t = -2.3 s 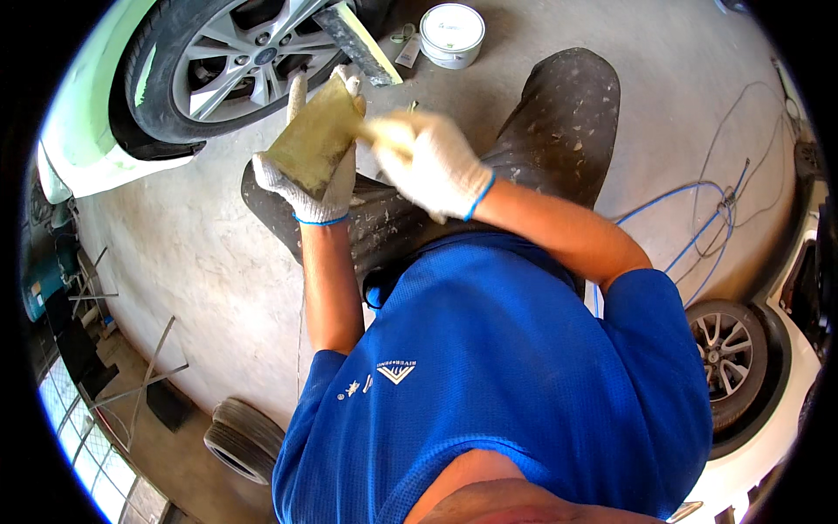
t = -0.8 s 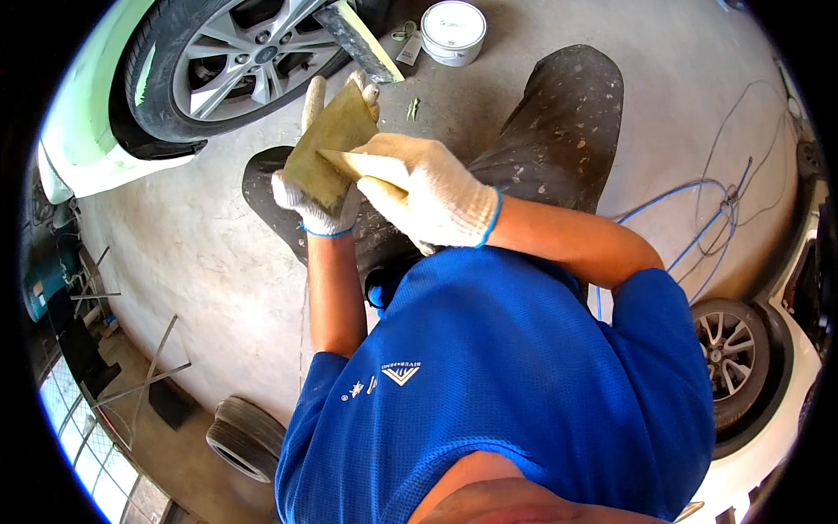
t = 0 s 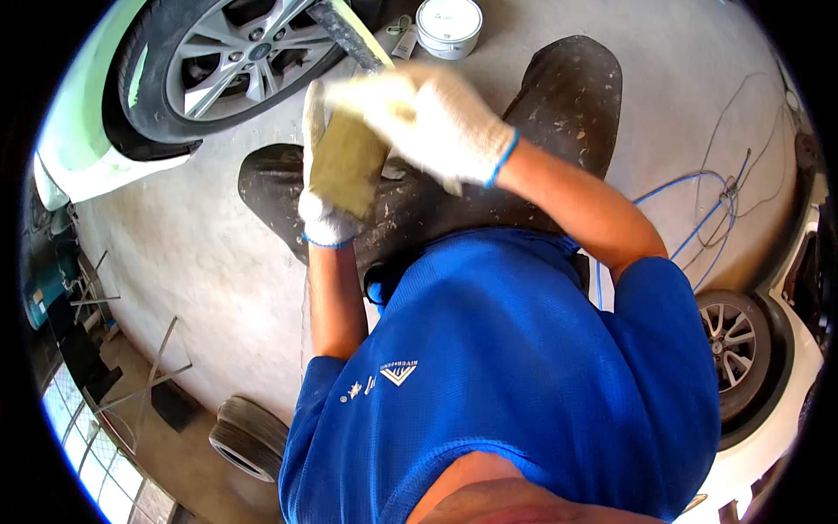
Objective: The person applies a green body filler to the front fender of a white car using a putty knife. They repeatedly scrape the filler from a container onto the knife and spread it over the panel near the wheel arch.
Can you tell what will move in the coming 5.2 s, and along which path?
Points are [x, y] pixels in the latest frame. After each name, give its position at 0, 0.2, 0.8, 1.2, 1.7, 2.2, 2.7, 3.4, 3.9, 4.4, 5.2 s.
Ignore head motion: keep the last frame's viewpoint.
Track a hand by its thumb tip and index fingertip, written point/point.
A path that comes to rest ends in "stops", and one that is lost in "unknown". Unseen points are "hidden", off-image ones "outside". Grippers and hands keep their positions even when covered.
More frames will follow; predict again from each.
rectangular metal filler spreader: [350, 155] [342, 142] [355, 160] [353, 121] [359, 187] [355, 188] [351, 145] [324, 140] [329, 127] [332, 125] [344, 153]
triangular putty knife with wooden handle: [371, 101] [355, 162] [385, 109] [374, 167] [373, 145] [368, 142] [387, 102] [362, 108] [366, 109] [403, 92] [380, 119]
left hand: [314, 153]/[323, 86] [310, 187]/[324, 78] [359, 149]/[360, 93] [324, 183]/[338, 91] [324, 171]/[353, 110] [333, 174]/[361, 97] [283, 149]/[361, 90] [279, 128]/[359, 60] [266, 132]/[356, 58] [263, 130]/[361, 63] [332, 105]/[334, 59]
right hand: [374, 112]/[344, 99] [364, 146]/[345, 131] [369, 144]/[343, 133] [364, 172]/[348, 160] [371, 159]/[353, 145] [364, 153]/[345, 140] [377, 110]/[361, 100] [349, 114]/[350, 114] [360, 119]/[357, 112] [382, 98]/[380, 114] [374, 126]/[344, 109]

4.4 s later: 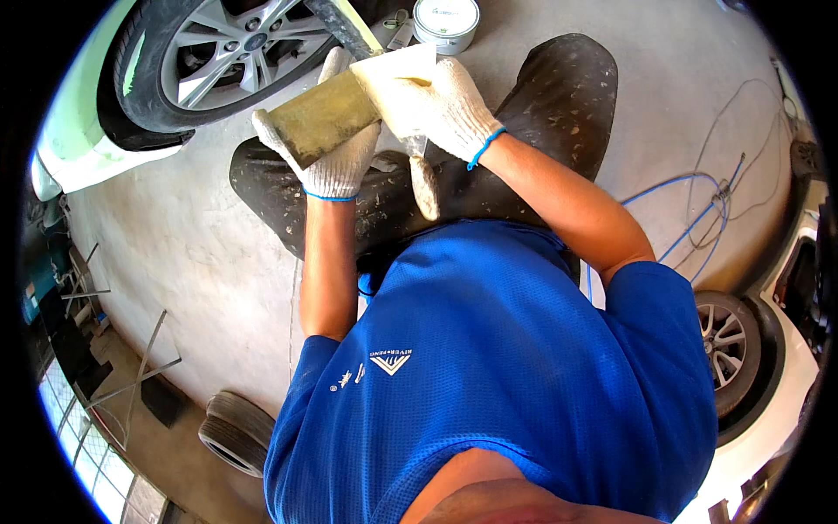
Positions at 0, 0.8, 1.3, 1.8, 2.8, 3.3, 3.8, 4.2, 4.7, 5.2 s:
rectangular metal filler spreader: [325, 115] [335, 144] [333, 108] [350, 127] [287, 118] [348, 205] [350, 153] [344, 151] [346, 128] [341, 134]
triangular putty knife with wooden handle: [397, 84] [372, 108] [351, 143] [371, 117] [348, 107] [378, 156] [390, 91] [372, 129] [388, 80] [380, 78]
left hand: [254, 119]/[355, 54] [324, 95]/[329, 50] [319, 106]/[302, 48] [350, 145]/[329, 52] [347, 114]/[372, 105] [330, 169]/[372, 134] [364, 161]/[390, 107] [345, 131]/[355, 75] [360, 153]/[308, 72] [333, 118]/[324, 65]
right hand: [375, 89]/[373, 105] [367, 115]/[336, 98] [364, 144]/[339, 135] [375, 111]/[347, 93] [358, 112]/[333, 97] [384, 165]/[382, 143] [382, 118]/[359, 102] [376, 140]/[346, 121] [372, 116]/[349, 94] [378, 93]/[348, 79]

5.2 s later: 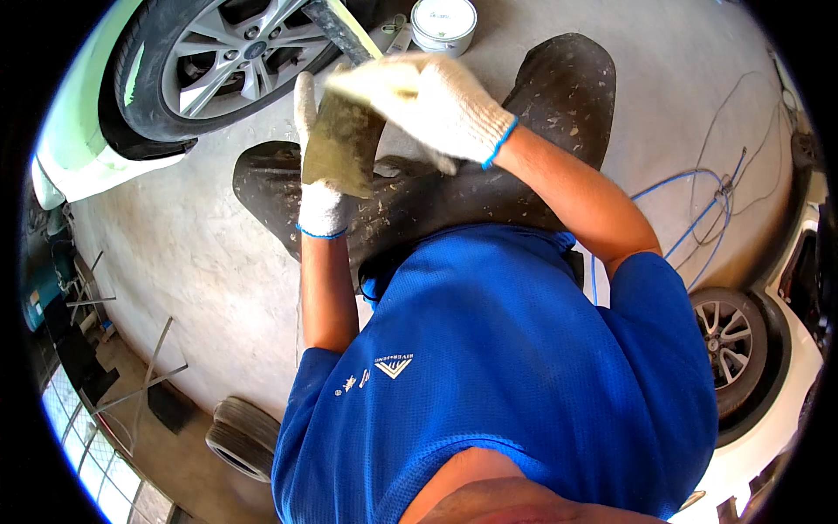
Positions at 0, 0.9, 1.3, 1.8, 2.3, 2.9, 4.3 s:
rectangular metal filler spreader: [343, 139] [374, 154] [361, 148] [346, 145] [346, 150] [348, 231] [329, 170]
triangular putty knife with wooden handle: [380, 84] [394, 95] [378, 134] [373, 121] [389, 79] [349, 185] [368, 146]
left hand: [334, 124]/[325, 71] [399, 149]/[389, 98] [370, 161]/[325, 75] [346, 167]/[311, 74] [343, 136]/[355, 69] [307, 153]/[368, 113] [341, 110]/[319, 50]
right hand: [378, 98]/[349, 85] [378, 133]/[356, 121] [381, 128]/[350, 114] [378, 120]/[341, 110] [379, 105]/[345, 97] [361, 172]/[320, 170] [363, 158]/[331, 140]

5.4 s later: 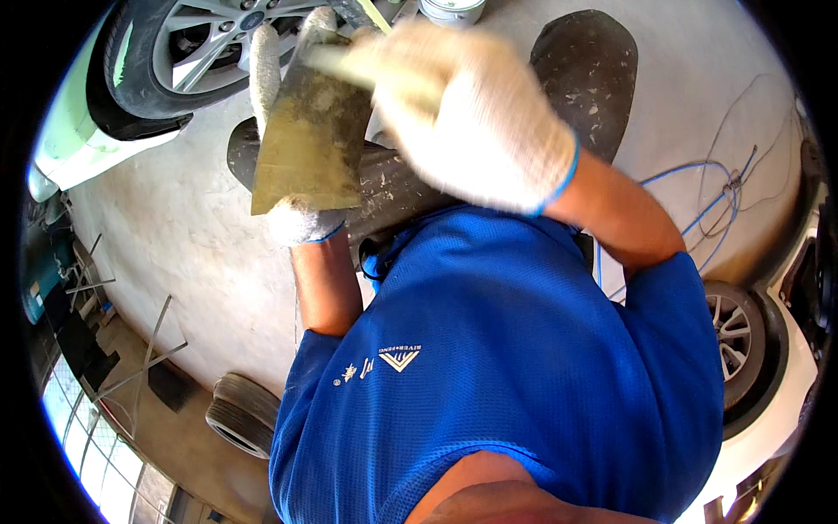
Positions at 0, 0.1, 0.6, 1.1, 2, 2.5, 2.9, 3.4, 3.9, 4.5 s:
rectangular metal filler spreader: [313, 128] [319, 122] [321, 158] [313, 158] [330, 130] [340, 116] [375, 125] [393, 118] [410, 113] [399, 140]
triangular putty knife with wooden handle: [382, 76] [396, 58] [361, 133] [383, 91] [360, 109] [454, 47] [439, 126] [441, 61] [306, 73] [314, 70]
left hand: [302, 96]/[262, 41] [303, 120]/[271, 36] [298, 112]/[325, 30] [366, 111]/[393, 35] [241, 142]/[362, 38] [256, 134]/[351, 51] [310, 80]/[332, 72] [463, 157]/[468, 129] [358, 99]/[354, 103] [366, 119]/[373, 90]
right hand: [380, 88]/[364, 69] [393, 80]/[380, 59] [373, 143]/[330, 136] [376, 118]/[335, 97] [359, 135]/[350, 114] [437, 56]/[422, 47] [440, 132]/[424, 124] [450, 61]/[432, 41] [447, 120]/[417, 78] [413, 165]/[381, 85]

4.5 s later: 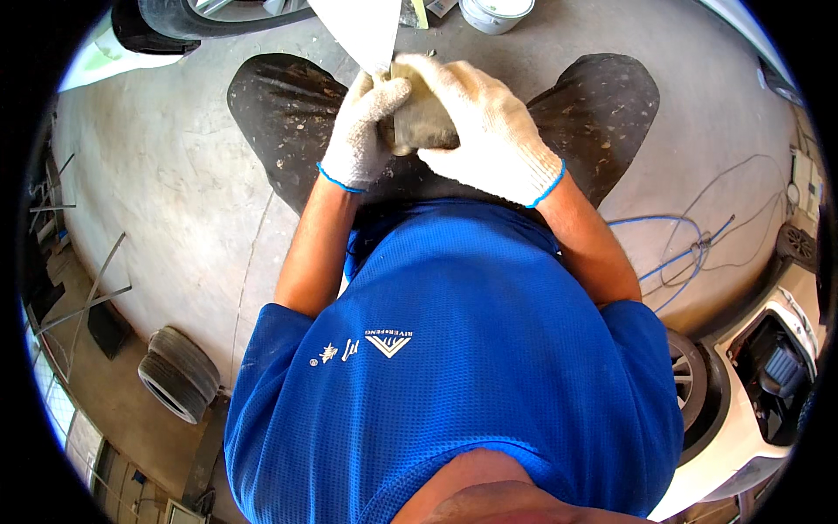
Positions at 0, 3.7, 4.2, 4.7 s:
rectangular metal filler spreader: [423, 118] hidden [387, 80] [399, 38]
triangular putty knife with wooden handle: [363, 22] [408, 34] [358, 56] [372, 33]
left hand: [400, 86]/[410, 61] [412, 99]/[405, 85] [370, 113]/[361, 93] [378, 96]/[377, 71]

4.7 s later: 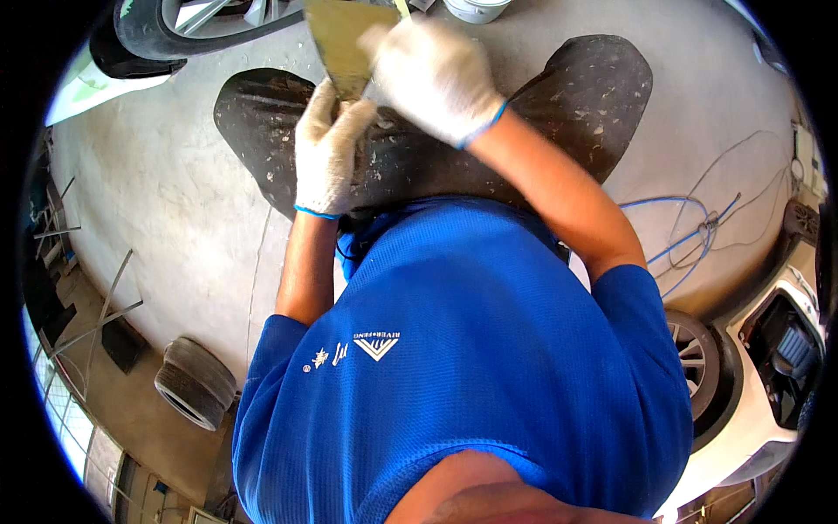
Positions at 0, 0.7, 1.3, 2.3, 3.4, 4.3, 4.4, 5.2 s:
rectangular metal filler spreader: [372, 42] [385, 36] [506, 33] [331, 96] [480, 41] [460, 70] [464, 73] [342, 66]
triangular putty knife with wooden handle: [344, 39] [305, 35] [343, 42] [386, 39] [391, 73] [360, 50] [313, 56] [335, 40]
left hand: [356, 103]/[354, 77] [324, 104]/[325, 74] [354, 113]/[360, 93] [381, 124]/[385, 112] [376, 147]/[375, 129] [362, 129]/[347, 100] [347, 127]/[337, 103] [383, 132]/[384, 120]
right hand: [380, 66]/[379, 56] [399, 65]/[396, 56] outside [384, 71]/[385, 63] [484, 8]/[488, 5] [439, 39]/[441, 36] [454, 48]/[454, 41] [371, 70]/[370, 65]

